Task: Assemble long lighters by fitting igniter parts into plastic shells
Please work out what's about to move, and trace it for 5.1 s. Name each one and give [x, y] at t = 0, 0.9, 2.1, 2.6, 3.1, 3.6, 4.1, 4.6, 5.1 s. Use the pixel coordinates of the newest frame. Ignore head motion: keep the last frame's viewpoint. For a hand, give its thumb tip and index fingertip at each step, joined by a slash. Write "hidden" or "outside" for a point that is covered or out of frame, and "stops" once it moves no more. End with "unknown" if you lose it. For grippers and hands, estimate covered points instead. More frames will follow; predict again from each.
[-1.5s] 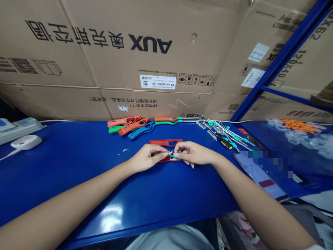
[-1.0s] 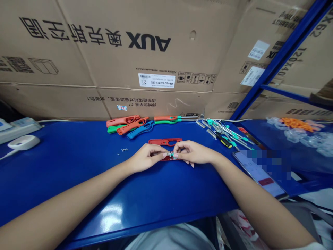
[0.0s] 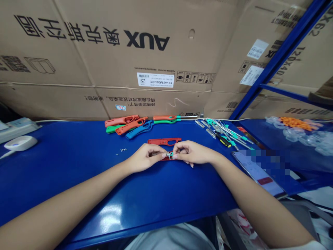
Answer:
right hand: [171, 158]/[175, 158] [172, 157]/[175, 157] [170, 152]/[173, 154] [170, 151]/[172, 153] [169, 152]/[171, 153] [171, 149]/[172, 152] [170, 150]/[171, 153] [186, 154]/[182, 154] [188, 155]/[187, 155]

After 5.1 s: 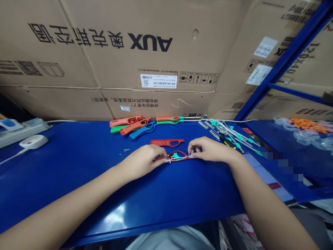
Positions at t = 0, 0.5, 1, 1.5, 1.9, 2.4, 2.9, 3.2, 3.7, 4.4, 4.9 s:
left hand: [167, 161]/[167, 161] [165, 160]/[164, 161] [165, 161]/[165, 161] [163, 159]/[163, 160] [168, 162]/[173, 159] [169, 162]/[175, 160] [169, 162]/[175, 160] [169, 161]/[175, 160] [168, 161]/[176, 158] [163, 159]/[166, 157] [161, 160]/[167, 157]
right hand: [191, 157]/[190, 157] [192, 157]/[189, 157] [187, 157]/[188, 156] [185, 155]/[181, 152] [179, 158]/[177, 159] [180, 158]/[180, 159] [182, 156]/[180, 157] [183, 154]/[181, 156] [186, 153]/[182, 154] [187, 155]/[184, 156] [185, 147]/[181, 148]

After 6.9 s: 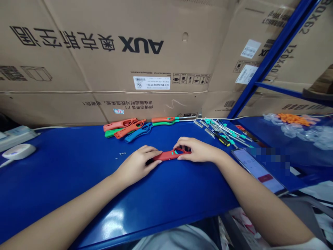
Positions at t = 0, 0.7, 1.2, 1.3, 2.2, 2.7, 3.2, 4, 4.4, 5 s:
red lighter shell base half: [168, 158] [167, 158] [168, 158] [167, 158] [165, 154] [164, 152] [158, 159] [151, 146] [153, 149] [156, 153]
red lighter shell cover half: [168, 155] [167, 155] [168, 155] [167, 155] [165, 152] [164, 150] [158, 157] [151, 145] [153, 147] [156, 151]
igniter assembly with metal tube and wires: [176, 153] [176, 153] [176, 153] [176, 153] [203, 145] [207, 142] [199, 141] [181, 138] [179, 143] [177, 146]
left hand: [160, 161]/[164, 154] [159, 161]/[162, 155] [160, 161]/[164, 155] [160, 161]/[163, 155] [157, 158]/[155, 157] [154, 157]/[153, 156] [159, 153]/[159, 164] [150, 153]/[153, 148] [152, 156]/[156, 151] [156, 149]/[159, 161]
right hand: [178, 159]/[174, 151] [178, 159]/[172, 151] [179, 160]/[174, 152] [178, 161]/[174, 152] [172, 154]/[173, 154] [176, 151]/[177, 151] [169, 161]/[164, 153] [185, 143]/[180, 134] [180, 145]/[177, 144] [178, 148]/[174, 149]

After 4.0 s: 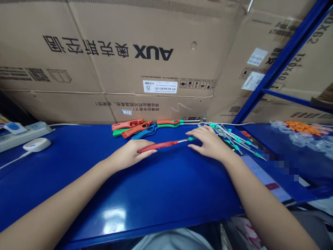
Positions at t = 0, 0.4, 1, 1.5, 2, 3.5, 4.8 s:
red lighter shell base half: [157, 147] [158, 149] [161, 153] [164, 155] [171, 150] [171, 128] [168, 129]
red lighter shell cover half: [157, 145] [159, 147] [161, 151] [164, 153] [171, 149] [171, 127] [168, 128]
igniter assembly with metal tube and wires: [186, 140] [184, 145] [182, 148] [183, 149] [189, 146] [189, 126] [186, 127]
left hand: [156, 153]/[159, 148] [158, 156]/[161, 151] [162, 149]/[163, 161] [162, 160]/[163, 156] [166, 153]/[169, 148] [169, 130]/[167, 127] [136, 141]/[134, 142]
right hand: [189, 145]/[185, 136] [184, 147]/[182, 146] [183, 150]/[179, 150] [182, 153]/[181, 152] [186, 149]/[185, 144] [200, 133]/[202, 126] [197, 135]/[200, 125]

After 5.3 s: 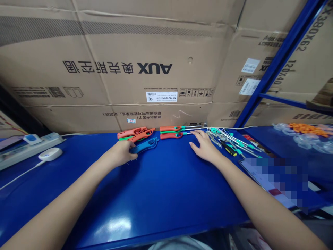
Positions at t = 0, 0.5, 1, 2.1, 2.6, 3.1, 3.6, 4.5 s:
blue lighter shell base half: [144, 145] [168, 164] [179, 167] [178, 174] [176, 170] [177, 168] [179, 167] [178, 166]
blue lighter shell cover half: [144, 144] [168, 161] [170, 157] [179, 154] stops
left hand: [135, 155]/[135, 154] [158, 172]/[161, 165] [162, 164]/[165, 152] [170, 173]/[170, 164] [167, 167]/[166, 165] [170, 176]/[176, 161] [169, 177]/[175, 167] [168, 173]/[173, 165]
right hand: [191, 142]/[190, 133] [179, 168]/[180, 163] [185, 155]/[187, 158] [186, 163]/[185, 162] [188, 164]/[184, 162] [187, 161]/[185, 161] [214, 138]/[216, 136] [231, 139]/[232, 135]

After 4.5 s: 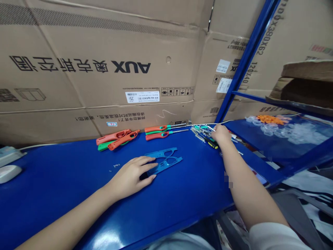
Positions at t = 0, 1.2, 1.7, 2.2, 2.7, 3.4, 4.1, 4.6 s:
igniter assembly with metal tube and wires: [211, 128] [164, 152] [163, 162] [167, 160] [166, 160] [164, 158] [169, 162] [171, 161]
small teal plastic trigger: hidden [160, 162] [163, 174] stops
left hand: [154, 175]/[160, 166] [152, 166]/[151, 156] [151, 163]/[151, 164] [154, 165]/[156, 164] [153, 162]/[152, 169] [152, 160]/[153, 163] [158, 164]/[160, 165] [159, 163]/[162, 163]
right hand: [213, 134]/[213, 130] [169, 152]/[169, 152] [171, 161]/[171, 161] [175, 158]/[177, 157] [168, 166]/[179, 161] [169, 159]/[170, 159] [178, 158]/[175, 163] [179, 159]/[175, 160]

